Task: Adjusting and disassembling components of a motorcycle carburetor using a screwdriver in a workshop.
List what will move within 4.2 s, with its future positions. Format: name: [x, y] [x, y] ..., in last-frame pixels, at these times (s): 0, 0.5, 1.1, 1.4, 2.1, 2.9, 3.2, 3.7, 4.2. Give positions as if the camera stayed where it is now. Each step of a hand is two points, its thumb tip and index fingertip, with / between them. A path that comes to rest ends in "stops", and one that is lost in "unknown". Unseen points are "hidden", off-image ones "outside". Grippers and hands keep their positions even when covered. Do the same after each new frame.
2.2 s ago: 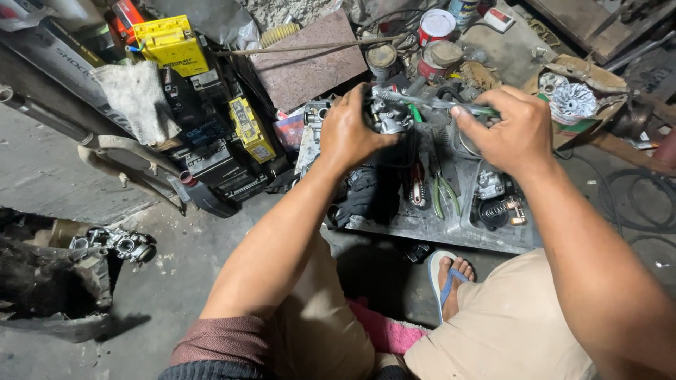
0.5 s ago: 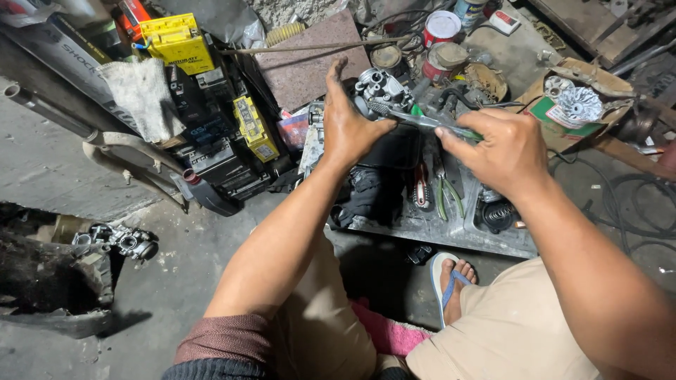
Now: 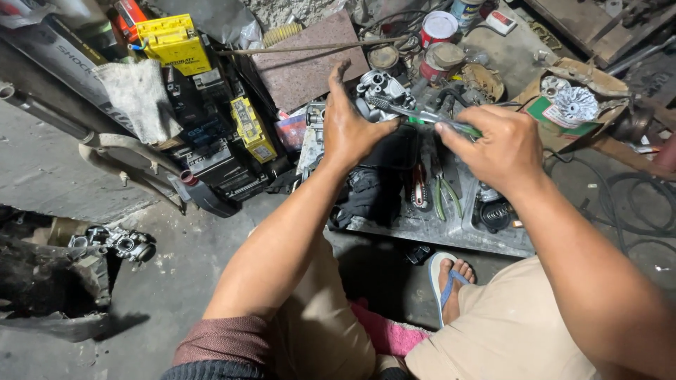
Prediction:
silver metal carburetor: [381, 96] [388, 101] [388, 101] [387, 101] [389, 105] [386, 108] [385, 106] [385, 104] [405, 111]
green-handled toothbrush: [428, 117] [449, 96] [451, 97] [444, 108] [449, 102] [446, 106] [444, 110] [443, 110] [467, 97]
left hand: [398, 122]/[336, 65] [406, 129]/[355, 56] [407, 131]/[354, 57] [405, 129]/[349, 55] [406, 132]/[351, 57] [403, 137]/[360, 56] [402, 137]/[360, 54] [402, 138]/[357, 55] [415, 147]/[378, 59]
right hand: [440, 126]/[456, 119] [465, 106]/[478, 108] [468, 109]/[480, 114] [459, 116]/[476, 118] [465, 111]/[481, 116] [463, 116]/[479, 115] [459, 119]/[476, 114] [460, 120]/[478, 115] [482, 107]/[490, 97]

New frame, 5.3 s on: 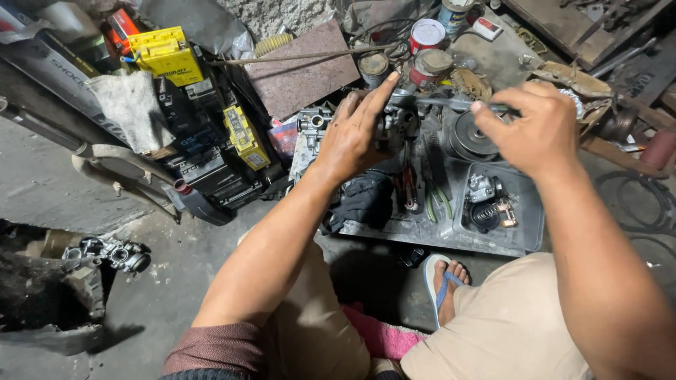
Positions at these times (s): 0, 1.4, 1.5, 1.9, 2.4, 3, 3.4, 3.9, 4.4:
silver metal carburetor: [393, 122] [385, 110] [386, 110] [379, 104] [366, 104] [366, 110] [367, 112] [366, 110] [362, 116]
green-handled toothbrush: [456, 104] [461, 88] [457, 93] [451, 93] [450, 80] [442, 94] [455, 80] [450, 88] [453, 81]
left hand: [389, 152]/[388, 79] [404, 147]/[359, 66] [403, 145]/[367, 72] [386, 122]/[369, 86] [344, 91]/[366, 90] [343, 100]/[360, 80] [348, 103]/[361, 78] [342, 94]/[359, 90] [334, 89]/[374, 101]
right hand: [476, 105]/[491, 101] [486, 90]/[492, 89] [480, 94]/[487, 92] [469, 99]/[474, 96] [474, 90]/[478, 97] [463, 98]/[475, 99] [481, 85]/[496, 88] [475, 92]/[489, 96] [480, 86]/[494, 89]

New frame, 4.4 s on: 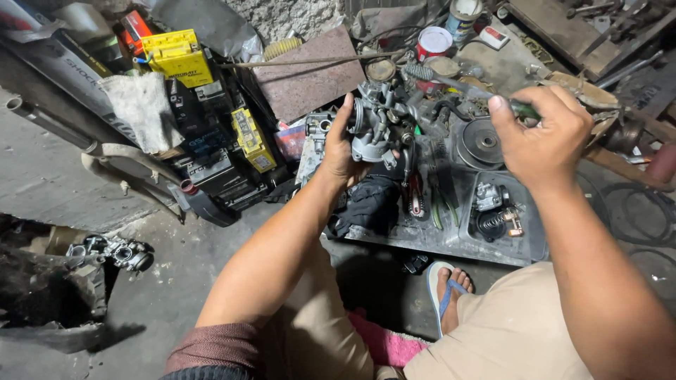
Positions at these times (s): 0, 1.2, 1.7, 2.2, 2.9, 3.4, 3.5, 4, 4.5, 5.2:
silver metal carburetor: [377, 123] [386, 112] [380, 111] [383, 110] [385, 112] [385, 111] [385, 113] [386, 112] [386, 115] [382, 121]
green-handled toothbrush: [469, 91] [470, 98] [458, 108] [475, 93] [459, 105] [471, 94] [458, 104] [477, 89] [464, 102] [462, 95]
left hand: [350, 96]/[389, 108] [408, 142]/[342, 91] [400, 139]/[336, 87] [399, 141]/[353, 81] [403, 145]/[360, 83] [403, 146]/[360, 82] [406, 141]/[363, 85] [407, 130]/[370, 94] [384, 115]/[377, 102] [358, 96]/[379, 108]
right hand: [497, 96]/[511, 100] [492, 103]/[510, 103] [475, 114]/[495, 110] [495, 100]/[516, 103] [479, 113]/[501, 113] [489, 102]/[513, 105] [482, 112]/[503, 112] [497, 97]/[517, 100] [486, 109]/[501, 108] [485, 103]/[500, 105]

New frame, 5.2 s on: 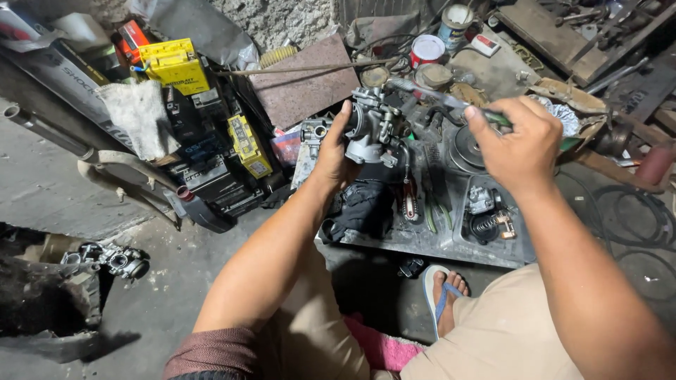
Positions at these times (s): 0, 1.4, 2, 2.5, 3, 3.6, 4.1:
silver metal carburetor: [372, 127] [364, 137] [366, 140] [363, 135] [361, 131] stops
green-handled toothbrush: [449, 101] [452, 111] [448, 118] [452, 121] [452, 124] [449, 120] [453, 110]
left hand: [349, 103]/[369, 114] [341, 106]/[380, 124] [341, 108]/[376, 130] [343, 104]/[382, 130] [333, 103]/[380, 130] [332, 101]/[372, 121] [329, 101]/[369, 110]
right hand: [470, 108]/[485, 111] [469, 112]/[481, 122] [469, 117]/[485, 128] [476, 126]/[486, 128] [478, 123]/[495, 123] [475, 124]/[490, 126] [479, 116]/[489, 119]

